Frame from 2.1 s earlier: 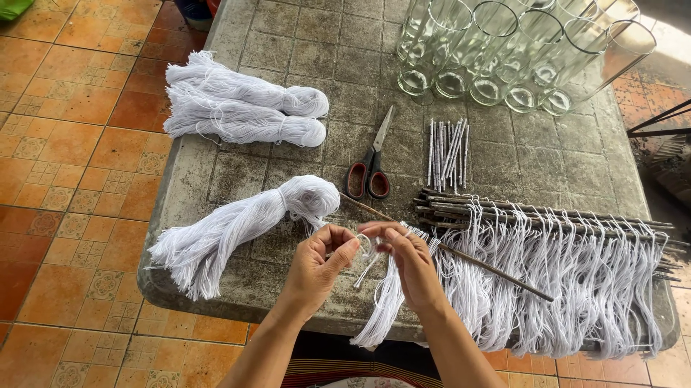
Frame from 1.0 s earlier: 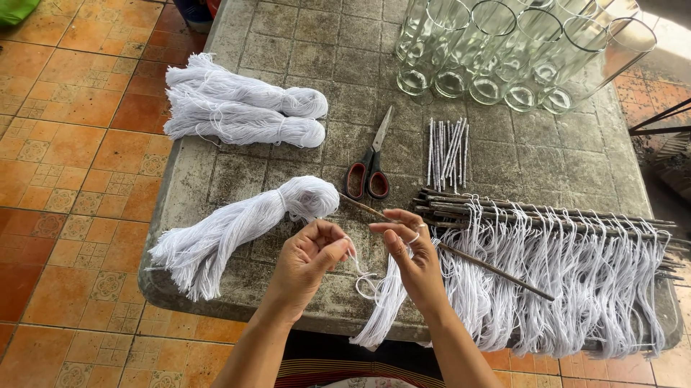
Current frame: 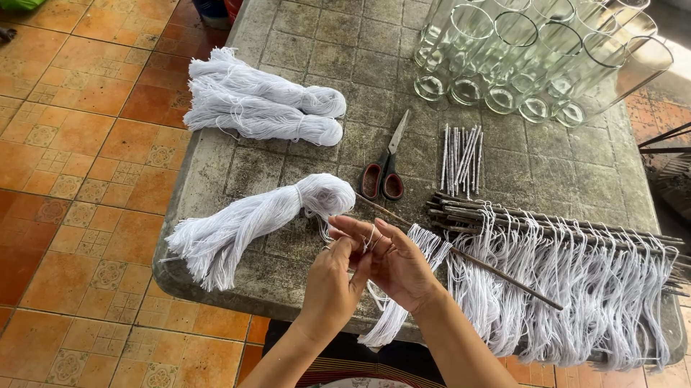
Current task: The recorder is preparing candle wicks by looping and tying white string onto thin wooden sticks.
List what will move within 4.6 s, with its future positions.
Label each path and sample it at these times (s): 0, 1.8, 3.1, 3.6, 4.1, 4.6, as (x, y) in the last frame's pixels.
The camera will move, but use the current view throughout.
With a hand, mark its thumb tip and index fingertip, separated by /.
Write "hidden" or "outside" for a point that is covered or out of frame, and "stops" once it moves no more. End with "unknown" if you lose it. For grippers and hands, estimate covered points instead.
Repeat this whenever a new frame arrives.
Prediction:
knotted white string loops: (369, 244) hidden (466, 269) (434, 261) (430, 272) (429, 272)
white string strand: hidden (328, 219) (364, 261) (344, 286) (334, 282) (344, 269)
left hand: (357, 257)/(367, 263) (329, 218)/(334, 214) (333, 256)/(346, 240) (329, 284)/(327, 277) (316, 278)/(312, 272) (336, 272)/(333, 265)

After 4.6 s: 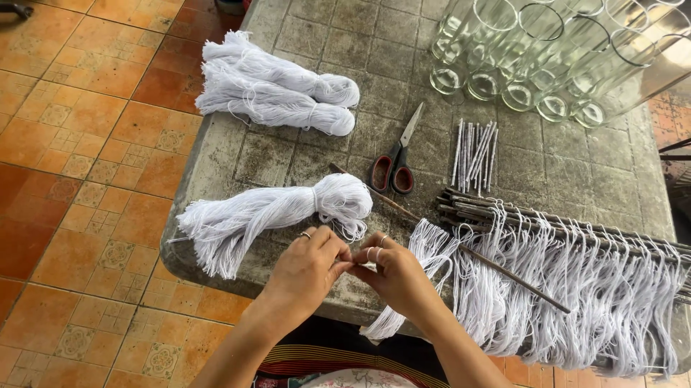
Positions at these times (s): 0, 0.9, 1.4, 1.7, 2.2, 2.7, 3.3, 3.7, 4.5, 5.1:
knotted white string loops: (441, 269) (404, 250) (407, 247) (474, 249) (421, 234) (442, 262) (455, 238) (441, 247) (438, 238) (426, 240)
white string strand: (354, 262) (388, 251) (384, 246) (410, 227) (381, 241) (352, 269) (373, 252) (401, 253) (406, 249) (391, 249)
left hand: (345, 264)/(342, 257) (388, 254)/(382, 260) (376, 247)/(375, 211) (346, 250)/(358, 256) (373, 253)/(373, 247) (381, 268)/(401, 262) (419, 306)/(414, 310) (398, 248)/(389, 245) (401, 257)/(398, 254) (386, 246)/(386, 246)
right hand: (350, 279)/(351, 264) (379, 264)/(374, 265) (379, 259)/(371, 252) (473, 215)/(478, 216) (387, 248)/(381, 238) (386, 278)/(382, 273) (409, 250)/(413, 243) (402, 263)/(405, 255) (415, 241)/(406, 246) (405, 244)/(398, 249)

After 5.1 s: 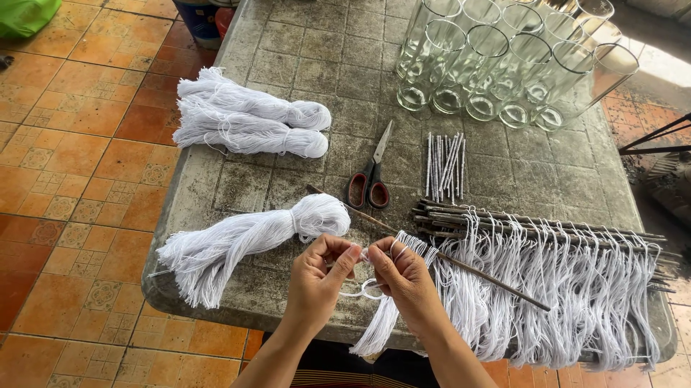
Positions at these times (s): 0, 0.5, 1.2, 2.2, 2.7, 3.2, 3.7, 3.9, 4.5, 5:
white string skein: (254, 234) (254, 234) (254, 234) (254, 234) (254, 234) (241, 243) (235, 248) (233, 246) (244, 242) (244, 242)
knotted white string loops: (395, 249) (404, 259) (386, 258) (360, 300) (339, 308) (344, 309) (335, 307) (378, 348) (509, 296) (423, 250)
white string strand: hidden hidden hidden hidden hidden (325, 233) (325, 251) (328, 278) (427, 265) (382, 268)
left hand: (356, 258)/(357, 258) (340, 249)/(344, 251) (364, 261)/(358, 249) (331, 326)/(321, 321) (344, 263)/(336, 254) (304, 246)/(302, 245) (290, 247)/(292, 236) (291, 238)/(294, 227) (313, 267)/(327, 256) (385, 274)/(393, 257)
right hand: (376, 254)/(370, 260) (374, 263)/(365, 254) (365, 278)/(363, 267) (400, 226)/(381, 234) (350, 242)/(322, 237) (345, 234)/(335, 233) (349, 257)/(348, 252) (410, 323)/(412, 332) (570, 248)/(578, 250) (392, 268)/(394, 259)

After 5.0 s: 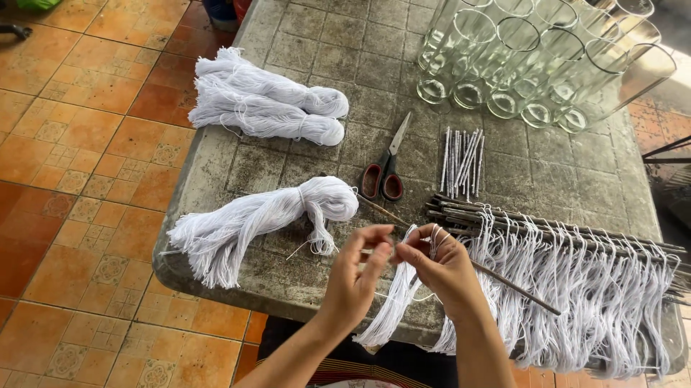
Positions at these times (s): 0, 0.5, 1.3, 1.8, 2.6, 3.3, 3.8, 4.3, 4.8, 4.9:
knotted white string loops: (435, 237) (478, 248) (514, 260) (421, 289) (391, 247) (504, 235) (390, 243) (399, 248) (411, 256) (421, 262)
white string strand: (393, 252) (365, 269) (397, 254) (334, 253) (362, 250) (391, 228) (361, 247) (357, 246) (333, 251) (325, 272)
left hand: (397, 258)/(405, 242) (382, 269)/(388, 266) (343, 234)/(347, 227) (309, 241)/(312, 238) (360, 251)/(359, 255) (316, 245)/(325, 253) (349, 256)/(353, 245) (351, 256)/(356, 245) (366, 283)/(375, 278) (366, 274)/(381, 262)
right hand: (403, 253)/(405, 245) (434, 246)/(449, 243) (474, 244)/(489, 241) (346, 260)/(348, 257) (367, 258)/(376, 255) (471, 213)/(478, 220) (360, 259)/(359, 228) (367, 260)/(358, 236) (363, 263)/(361, 257) (367, 275)/(366, 271)

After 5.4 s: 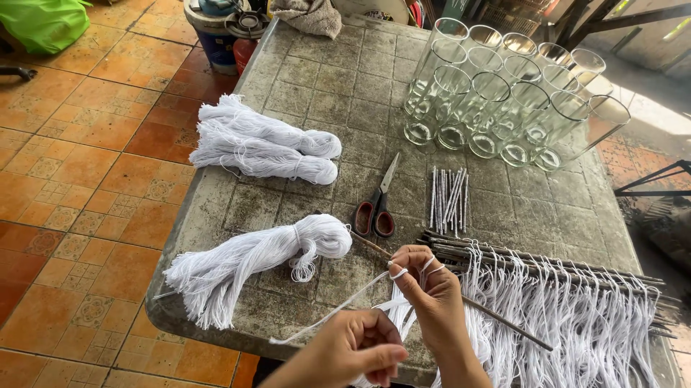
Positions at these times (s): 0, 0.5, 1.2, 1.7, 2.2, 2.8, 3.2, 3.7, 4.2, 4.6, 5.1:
knotted white string loops: (430, 267) (420, 274) (413, 270) (421, 277) (418, 275) (390, 279) (398, 285) (386, 290) (390, 294) (368, 289) (356, 272)
white string strand: (337, 308) (383, 280) (381, 277) (376, 272) (376, 290) (378, 293) (375, 292) hidden hidden hidden hidden
left hand: (391, 325)/(388, 322) (378, 275)/(376, 273) (374, 275)/(373, 279) (364, 267)/(368, 269) (373, 287)/(369, 287) (376, 293)/(376, 284) (374, 293)/(373, 283) (373, 284)/(381, 280) (372, 326)/(366, 338) (315, 293)/(311, 292) (326, 259)/(328, 251)
right hand: (392, 277)/(393, 273) (388, 287)/(391, 283) (393, 275)/(388, 284) (395, 282)/(388, 281) (376, 289)/(380, 292) (384, 288)/(381, 294) (385, 292)/(376, 302) (403, 281)/(370, 275) (419, 253)/(384, 247) (386, 234)/(383, 231) (347, 273)/(347, 274)

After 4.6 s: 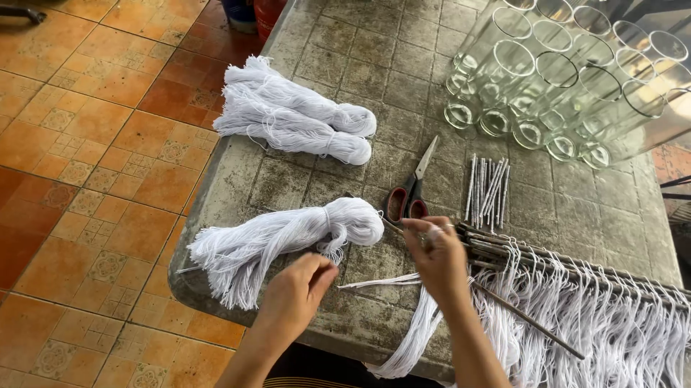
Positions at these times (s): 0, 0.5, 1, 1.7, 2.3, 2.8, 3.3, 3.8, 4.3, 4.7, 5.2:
knotted white string loops: (394, 280) (382, 261) (435, 360) (463, 322) (436, 301) (515, 270) (466, 261) (493, 278) (483, 276) (482, 278) (477, 277)
white string strand: hidden (356, 251) (399, 308) (409, 277) (354, 267) (427, 264) (416, 261) (368, 272) (445, 278) stops
left hand: (339, 280)/(334, 278) (353, 246)/(355, 238) (336, 223)/(348, 207) (346, 268)/(346, 258) (347, 267)/(354, 239) (384, 260)/(383, 277) (397, 279)/(407, 279) (427, 278)/(432, 272) (457, 324)/(447, 316) (438, 282)/(432, 280) (442, 282)/(435, 274)
right hand: (418, 224)/(414, 221) (373, 261)/(372, 263) (434, 329)/(433, 323) (504, 270)/(511, 264) (368, 279)/(370, 272) (489, 265)/(494, 250) (425, 267)/(423, 259) (445, 288)/(445, 285) (441, 279)/(445, 273) (446, 288)/(448, 283) (450, 285)/(447, 282)

